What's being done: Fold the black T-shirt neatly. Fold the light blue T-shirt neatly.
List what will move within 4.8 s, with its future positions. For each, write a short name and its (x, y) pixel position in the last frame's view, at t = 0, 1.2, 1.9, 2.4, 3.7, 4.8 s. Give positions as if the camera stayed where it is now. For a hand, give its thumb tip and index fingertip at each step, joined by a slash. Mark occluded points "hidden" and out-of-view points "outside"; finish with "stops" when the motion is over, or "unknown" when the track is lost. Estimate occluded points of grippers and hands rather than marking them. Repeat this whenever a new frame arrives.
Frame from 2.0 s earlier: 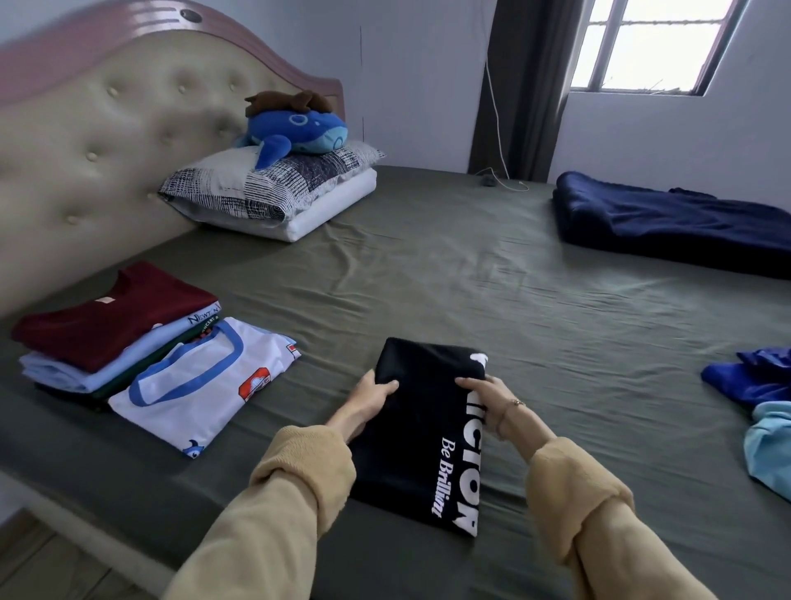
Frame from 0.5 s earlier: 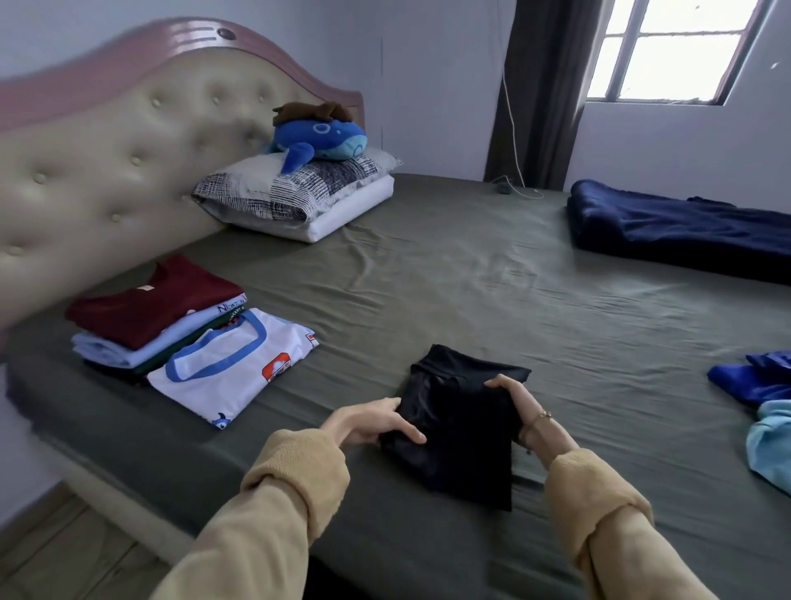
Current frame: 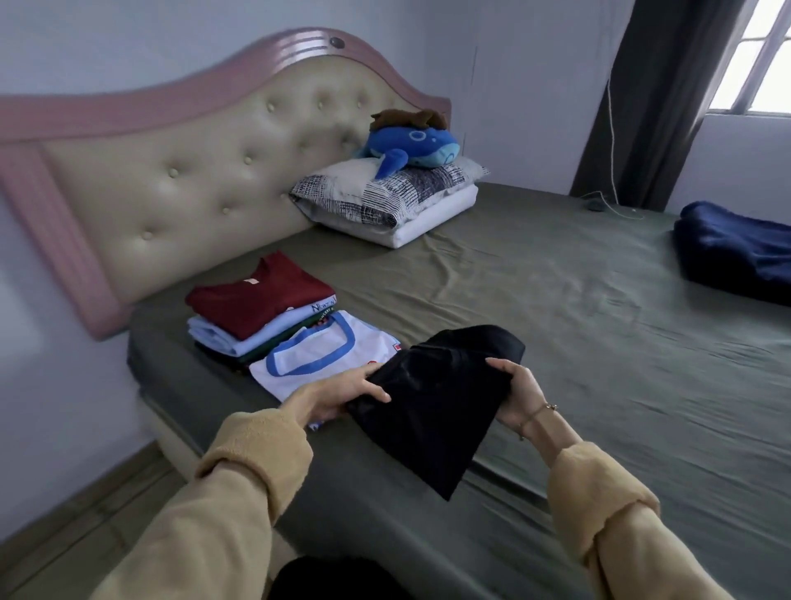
black T-shirt: (439, 402) (302, 331) (310, 334) (373, 358) stops
light blue T-shirt: outside outside outside outside outside (637, 434)
left hand: (389, 396)/(400, 376) (271, 359)/(259, 364) (264, 347)/(251, 347) (530, 348)/(532, 344) (730, 423)/(741, 426) (545, 450)/(544, 414)
right hand: (480, 363)/(462, 364) (375, 330)/(375, 330) (404, 335)/(407, 332) (635, 393)/(644, 382) (753, 474)/(781, 484) (697, 480)/(699, 472)

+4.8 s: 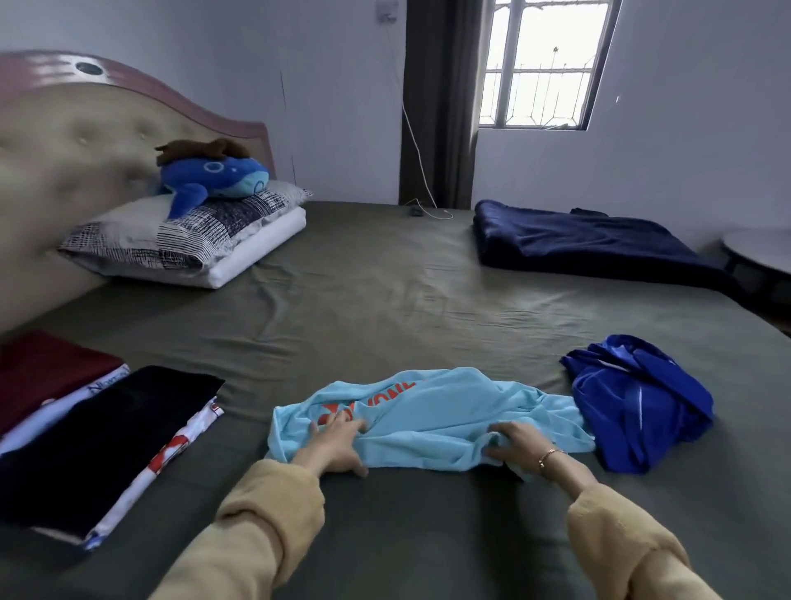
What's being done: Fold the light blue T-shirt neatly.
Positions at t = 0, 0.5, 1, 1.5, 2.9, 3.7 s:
light blue T-shirt: (433, 421) (435, 404) (413, 367) (387, 455) (385, 428) (378, 437)
left hand: (368, 462)/(367, 426) (361, 408)/(356, 382) (335, 314)/(347, 322) (337, 373)/(338, 368) (418, 498)/(404, 476) (382, 493)/(381, 488)
right hand: (482, 442)/(487, 433) (470, 354)/(482, 364) (501, 276)/(459, 290) (495, 333)/(490, 340) (474, 477)/(481, 457) (485, 383)/(483, 384)

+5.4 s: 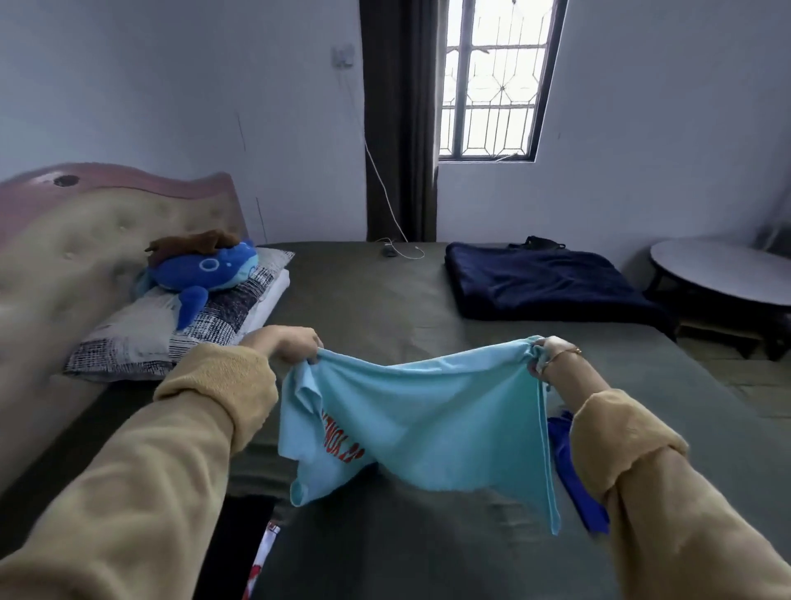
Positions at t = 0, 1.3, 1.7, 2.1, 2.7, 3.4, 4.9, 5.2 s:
light blue T-shirt: (426, 421) (457, 348) (451, 432) (454, 468) (463, 493) (474, 551) (459, 536) (459, 537)
left hand: (307, 359)/(316, 365) (359, 360)/(373, 359) (375, 498)/(376, 499) (394, 546)/(390, 538) (385, 549)/(391, 536) outside (314, 538)/(314, 535) (301, 557)/(295, 554)
right hand: (539, 346)/(534, 338) (560, 374)/(543, 366) (569, 480)/(570, 479) (566, 499)/(580, 510) (578, 538)/(584, 526) (580, 593)/(581, 575) (350, 580)/(344, 575) outside/(351, 583)

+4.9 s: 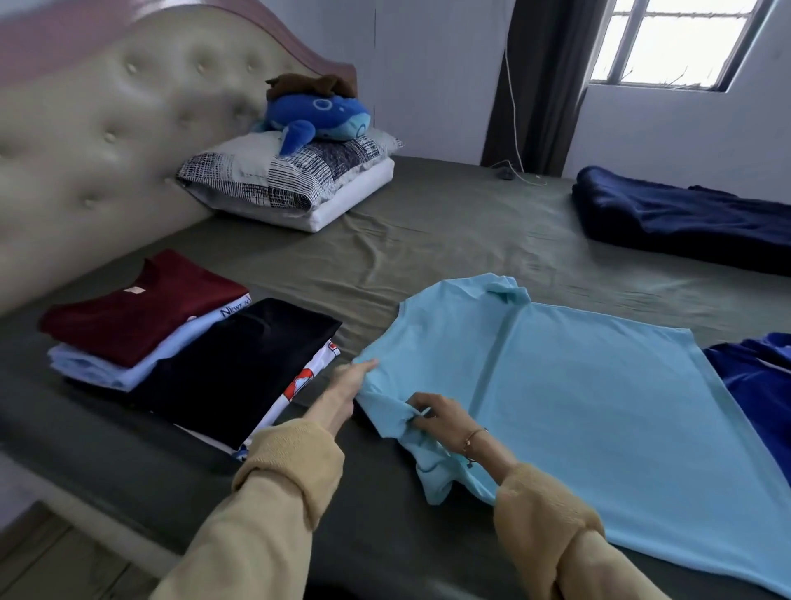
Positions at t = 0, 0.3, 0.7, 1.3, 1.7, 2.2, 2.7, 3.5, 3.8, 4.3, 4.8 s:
light blue T-shirt: (569, 414) (568, 415) (583, 431) (577, 436) (571, 435) (578, 433) (574, 426) (511, 381) (486, 365) (478, 363) (484, 365)
left hand: (377, 366)/(376, 369) (358, 378)/(351, 382) (398, 423)/(392, 414) (369, 441)/(373, 443) (361, 481)/(358, 472) (365, 491)/(354, 485) (349, 430)/(327, 415) (385, 347)/(370, 348) (355, 366)/(357, 362) (362, 360)/(345, 357) unknown
right hand: (411, 417)/(404, 411) (409, 441)/(412, 420) (425, 473)/(458, 497) (445, 476)/(452, 475) (451, 486)/(473, 499) (472, 474)/(465, 458) (461, 446)/(484, 450) (442, 317)/(437, 302) (420, 300)/(415, 298) (397, 300)/(389, 291) (436, 286)/(436, 272)

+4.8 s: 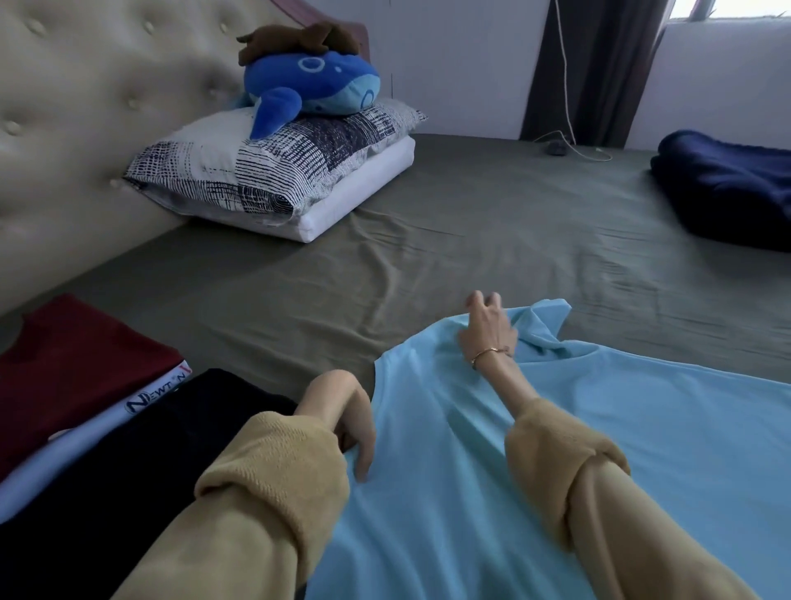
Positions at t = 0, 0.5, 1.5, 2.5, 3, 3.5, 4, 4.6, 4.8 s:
light blue T-shirt: (562, 464) (546, 446) (551, 424) (594, 443) (598, 441) (612, 461) (664, 512) outside outside
right hand: (478, 328)/(479, 305) (509, 331)/(577, 310) (515, 293)/(535, 300) (586, 335)/(590, 324) (556, 352)/(568, 342) (553, 346)/(566, 319) (530, 455)/(535, 398) outside/(355, 526) outside/(347, 536)

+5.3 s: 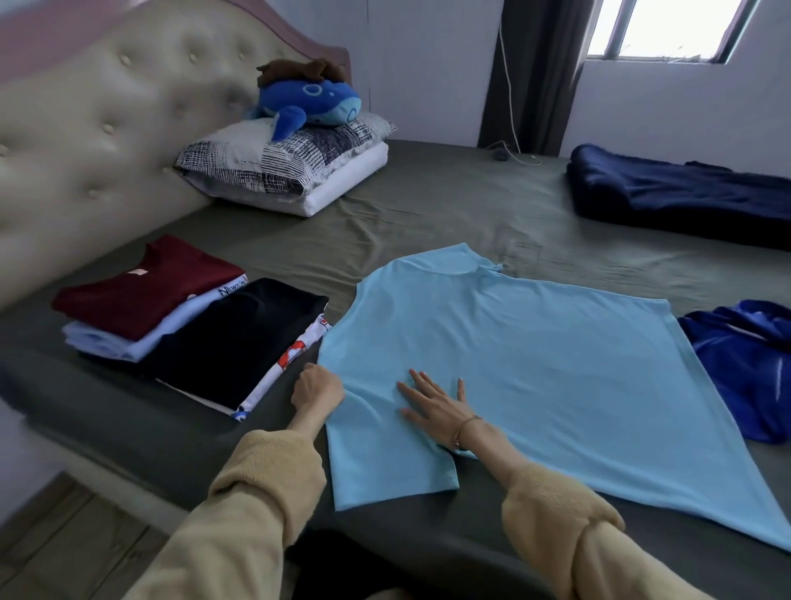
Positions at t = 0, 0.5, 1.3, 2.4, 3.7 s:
light blue T-shirt: (525, 377) (524, 381) (522, 381) (521, 330) (522, 334)
left hand: (326, 372)/(310, 373) (349, 406)/(332, 406) (372, 416)/(360, 411) (387, 312)/(376, 320) (429, 358)/(451, 332)
right hand: (401, 404)/(399, 375) (452, 451)/(428, 397) (631, 471)/(621, 445) (683, 367)/(712, 371) (663, 435)/(627, 380)

